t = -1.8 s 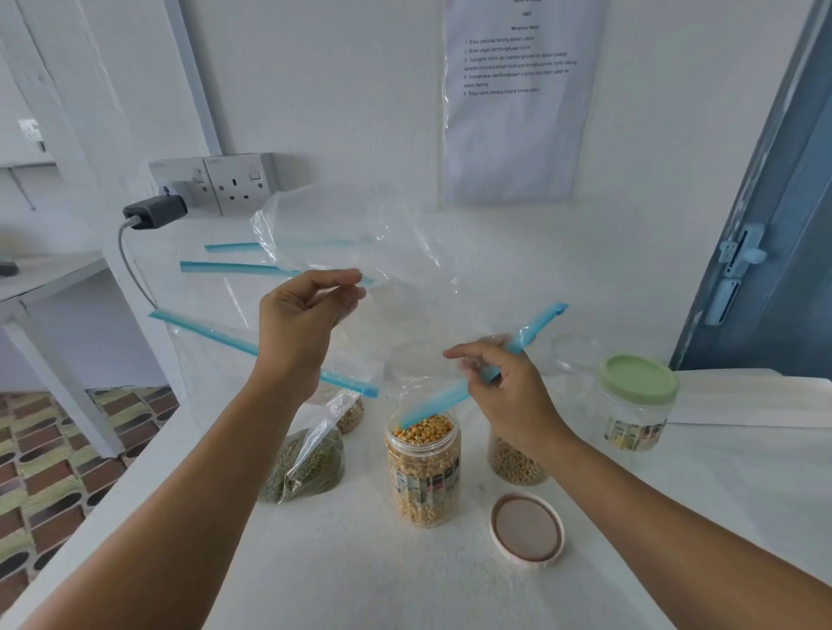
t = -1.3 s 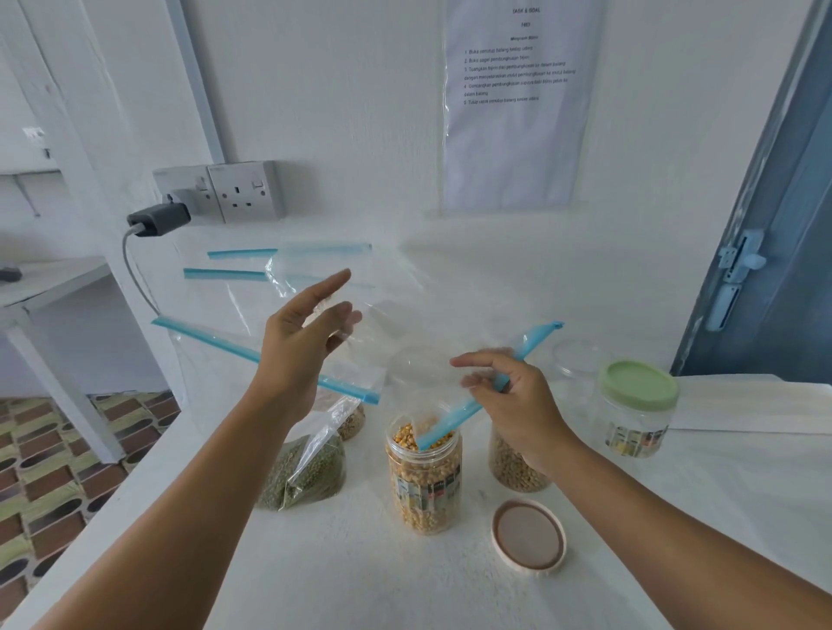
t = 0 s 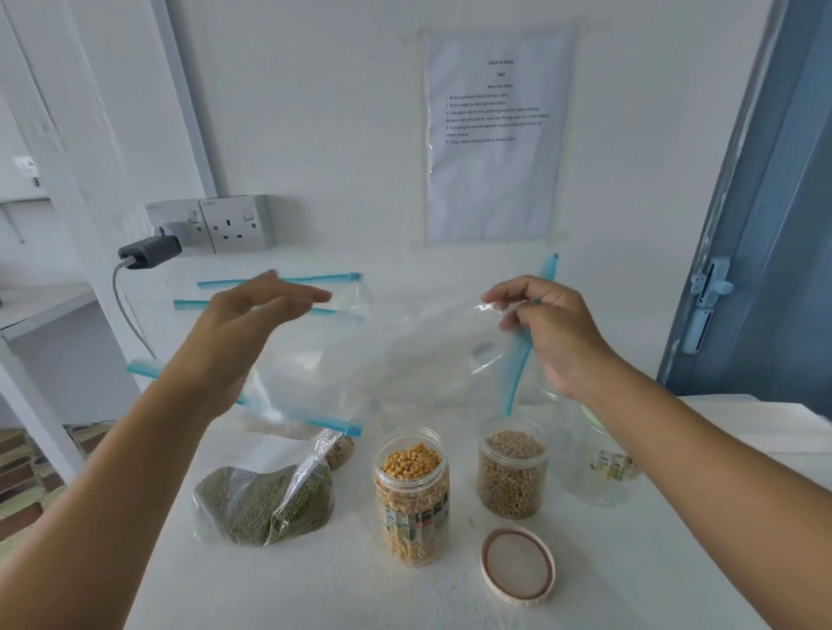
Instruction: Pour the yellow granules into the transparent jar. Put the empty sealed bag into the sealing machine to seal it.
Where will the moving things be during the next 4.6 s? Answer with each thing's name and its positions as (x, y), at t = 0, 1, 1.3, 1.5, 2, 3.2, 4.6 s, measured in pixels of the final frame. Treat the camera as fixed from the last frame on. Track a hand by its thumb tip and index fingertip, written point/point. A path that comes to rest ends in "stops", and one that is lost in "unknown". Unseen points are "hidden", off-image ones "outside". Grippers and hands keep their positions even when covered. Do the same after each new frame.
empty clear zip bag with blue seal: (397, 357) (541, 405) (535, 381) (535, 407) (699, 443) outside (831, 582)
left hand: (305, 301)/(326, 288) (496, 285)/(511, 270) (470, 270)/(480, 257) (470, 281)/(478, 267) (628, 347)/(604, 298) (750, 497)/(696, 414) (698, 432)/(702, 394)
right hand: (518, 325)/(486, 302) (602, 293)/(591, 265) (613, 330)/(596, 303) (606, 362)/(593, 332) (763, 383)/(755, 348) outside (785, 470)/(760, 464)

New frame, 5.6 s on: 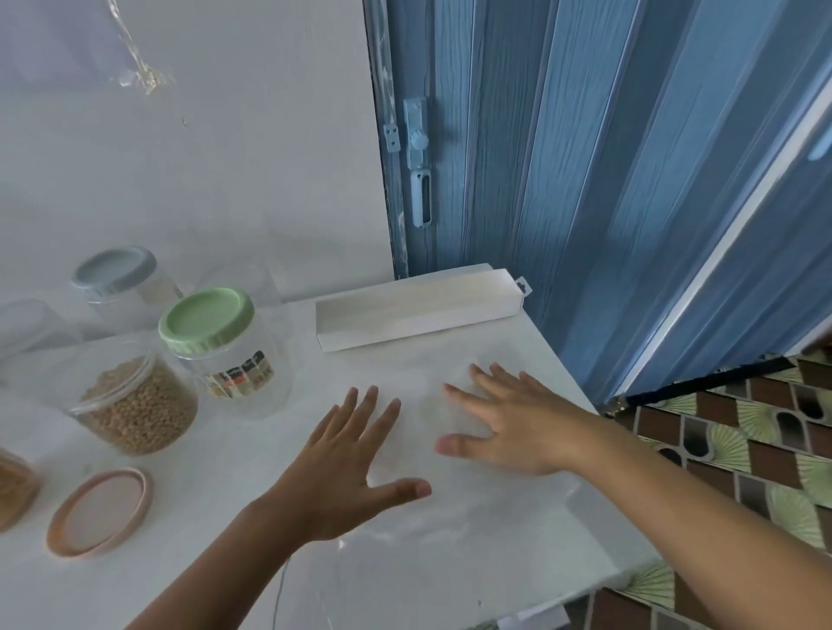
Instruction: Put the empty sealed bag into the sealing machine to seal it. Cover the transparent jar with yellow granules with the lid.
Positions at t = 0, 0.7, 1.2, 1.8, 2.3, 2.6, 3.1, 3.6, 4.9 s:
empty clear zip bag with blue seal: (455, 455) (443, 461) (436, 463) (437, 464) (416, 420) stops
clear jar of yellow granules: (13, 488) (13, 488) (13, 488) (13, 488) (13, 488) (13, 488) outside (5, 486) (21, 485)
pink round lid: (100, 512) (100, 512) (100, 512) (100, 512) (100, 512) (97, 511) (92, 510) (17, 463) outside
left hand: (423, 487)/(400, 395) (422, 533)/(398, 408) (426, 549)/(401, 410) (425, 543)/(402, 410) (405, 510)/(373, 393) (128, 469)/(61, 400) outside outside outside
right hand: (441, 446)/(444, 382) (451, 490)/(454, 395) (451, 504)/(453, 396) (450, 500)/(453, 396) (448, 475)/(448, 390) (267, 492)/(280, 385) (7, 601)/(88, 452) outside outside

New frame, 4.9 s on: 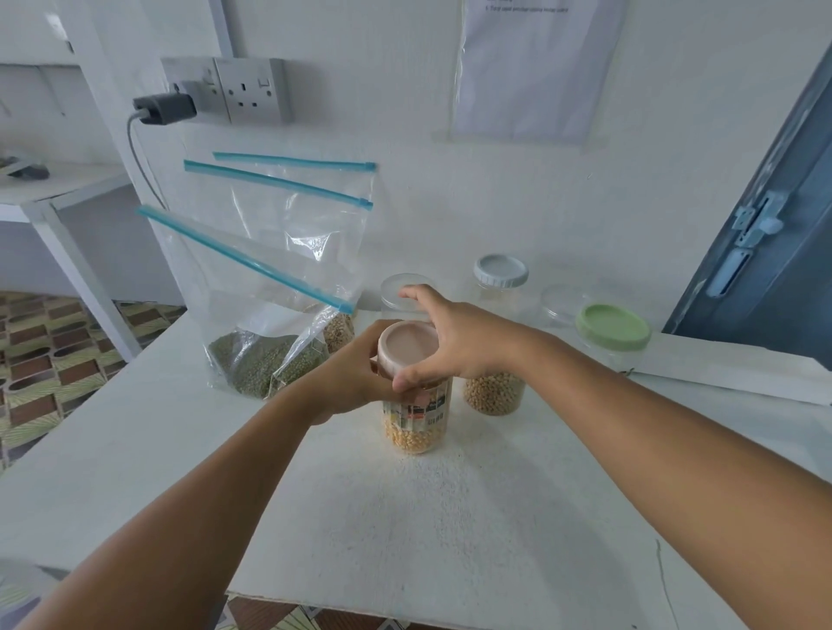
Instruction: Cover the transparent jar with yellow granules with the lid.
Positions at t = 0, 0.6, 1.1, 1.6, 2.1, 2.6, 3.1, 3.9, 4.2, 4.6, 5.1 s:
left hand: (421, 401)/(418, 330) (421, 404)/(419, 331) (422, 400)/(417, 311) (419, 409)/(412, 316) stops
right hand: (393, 384)/(400, 288) (405, 380)/(385, 322) (398, 381)/(392, 314) (403, 379)/(418, 302) (414, 381)/(409, 307) (413, 381)/(410, 303) (424, 378)/(402, 304) (396, 318)/(423, 292) (403, 385)/(422, 298) (408, 389)/(427, 302) (401, 383)/(426, 318)

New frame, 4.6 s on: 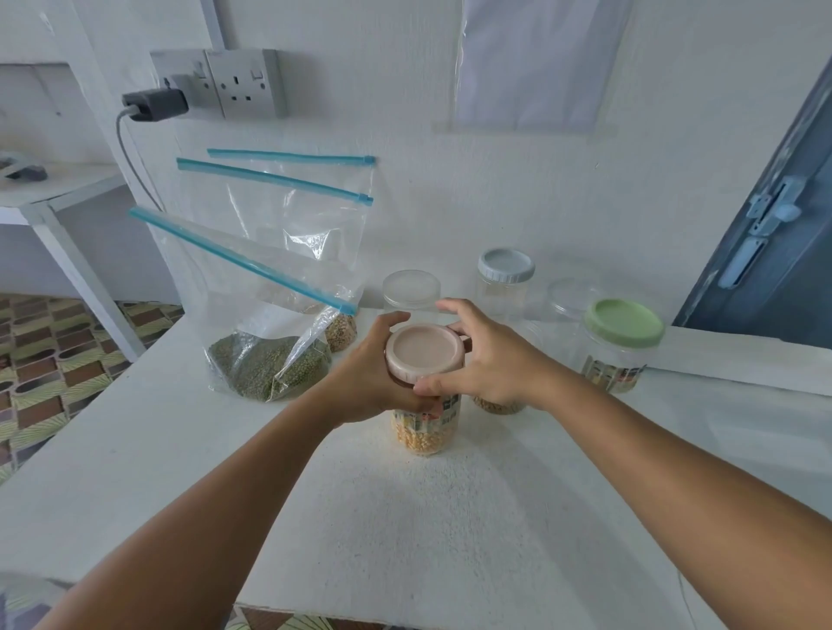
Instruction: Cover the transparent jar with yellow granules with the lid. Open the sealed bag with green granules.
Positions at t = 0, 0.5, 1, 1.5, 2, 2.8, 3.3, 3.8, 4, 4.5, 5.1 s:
clear jar of yellow granules: (426, 407) (426, 408) (422, 391) (412, 359) (410, 352) stops
pink round lid: (425, 352) (425, 350) (419, 334) (409, 303) stops
empty clear jar with label: (612, 366) (612, 366) (612, 366) (612, 366) (612, 366) (619, 372) (630, 387) (629, 393) stops
green round lid: (625, 321) (625, 321) (625, 321) (625, 321) (625, 321) (630, 321) (643, 336) stops
left hand: (436, 414)/(409, 320) (434, 412)/(413, 318) (433, 392)/(412, 318) (417, 355)/(400, 296) (431, 357)/(380, 278) (637, 369)/(589, 295) (647, 395)/(616, 318) (650, 398)/(621, 321) (658, 400)/(619, 319) stops
right hand: (413, 392)/(431, 301) (405, 386)/(430, 317) (395, 358)/(426, 300) (391, 322)/(419, 274) (459, 304)/(488, 255) (621, 340)/(647, 306) (634, 358)/(638, 321) (622, 356)/(636, 312) (621, 354)/(635, 315) (623, 365)/(627, 307) (612, 350)/(627, 308)

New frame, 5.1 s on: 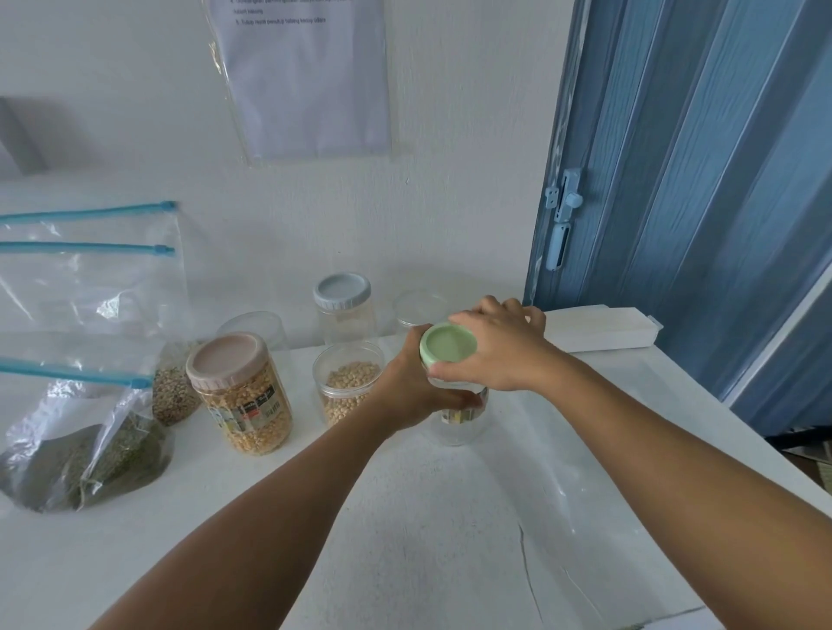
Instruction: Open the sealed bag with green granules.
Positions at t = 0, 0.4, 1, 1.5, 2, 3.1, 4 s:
empty clear jar with label: (456, 404) (457, 403) (462, 408) (466, 405) (458, 409) (359, 464) (352, 460)
green round lid: (449, 346) (450, 347) (457, 351) (458, 348) (455, 313) (396, 446) hidden
left hand: (481, 405)/(445, 332) (481, 405)/(443, 332) (486, 411)/(453, 331) (489, 410)/(454, 339) (479, 426)/(444, 351) (369, 507)/(352, 394) (364, 499)/(342, 396)
right hand: (426, 364)/(444, 316) (433, 370)/(439, 309) (462, 386)/(424, 327) (437, 373)/(442, 320) (447, 350)/(448, 284) (413, 460)/(415, 417) (359, 444)/(364, 401)

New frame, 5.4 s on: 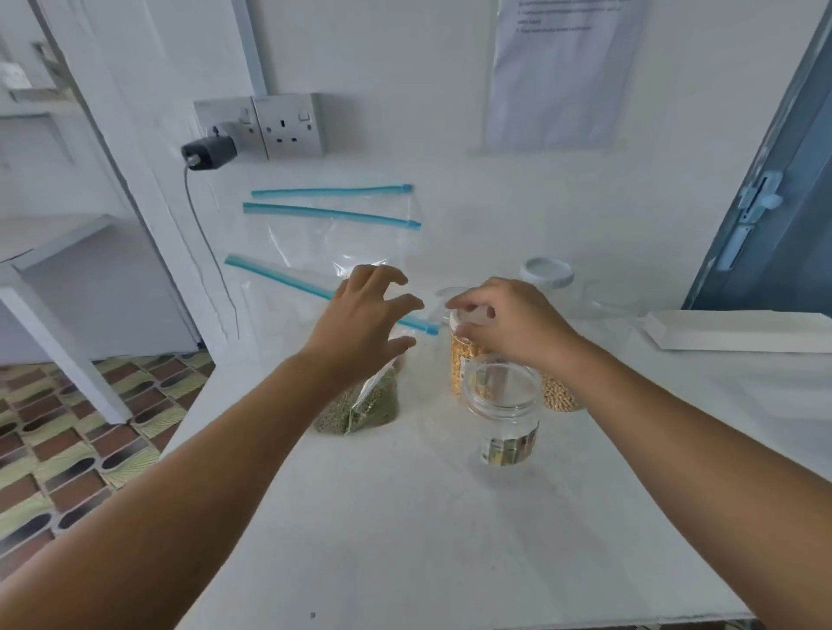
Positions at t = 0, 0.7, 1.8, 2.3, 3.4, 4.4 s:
zip bag of green granules: (351, 383) (335, 359) (341, 356) (342, 358) (336, 353) (337, 360)
left hand: (407, 347)/(411, 308) (389, 267)/(391, 274) (394, 266)/(392, 260) (379, 275)/(377, 268) (288, 272)/(286, 260) (325, 266)/(338, 291)
right hand: (453, 325)/(446, 300) (419, 289)/(418, 277) (417, 270)/(413, 253) (400, 275)/(396, 263) (408, 292)/(398, 275) (347, 292)/(343, 284)

